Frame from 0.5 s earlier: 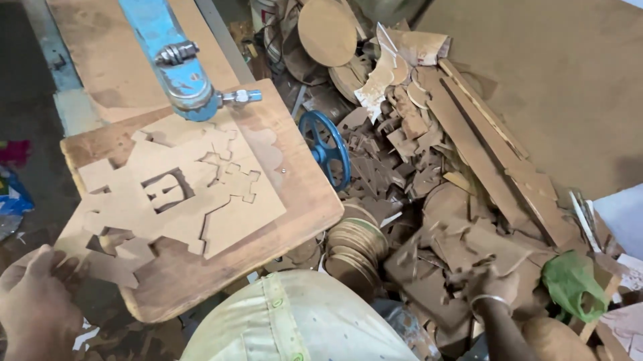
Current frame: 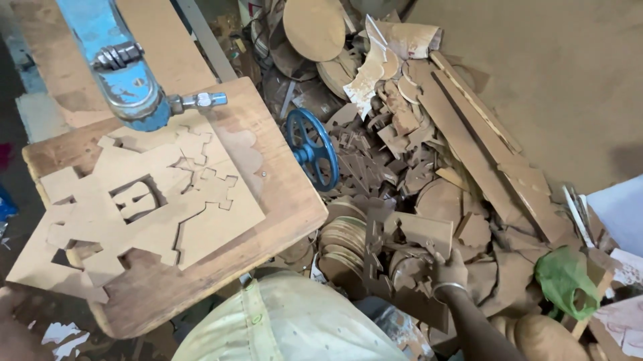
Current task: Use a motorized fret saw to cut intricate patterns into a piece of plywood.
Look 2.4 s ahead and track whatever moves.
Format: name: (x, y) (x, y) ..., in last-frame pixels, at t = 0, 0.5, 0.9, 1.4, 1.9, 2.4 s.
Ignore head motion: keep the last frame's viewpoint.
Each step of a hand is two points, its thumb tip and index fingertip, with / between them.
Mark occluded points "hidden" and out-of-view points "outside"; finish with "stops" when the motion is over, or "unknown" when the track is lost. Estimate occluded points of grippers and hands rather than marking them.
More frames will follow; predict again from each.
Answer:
patterned plywood cutout panel: (143, 204) (143, 204) (143, 204) (172, 195) (184, 189) (197, 182)
jagged plywood offcut frame: (408, 261) (411, 120) hidden hidden hidden hidden
left hand: (36, 301)/(35, 293) outside/(8, 305) (2, 313)/(5, 309) (54, 260)/(63, 257) (85, 248)/(73, 250) (86, 234)/(71, 233)
right hand: (437, 253)/(442, 252) (435, 125)/(442, 118) (368, 102)/(380, 85) (312, 132)/(308, 122) (247, 176)/(250, 155) (244, 165)/(248, 158)

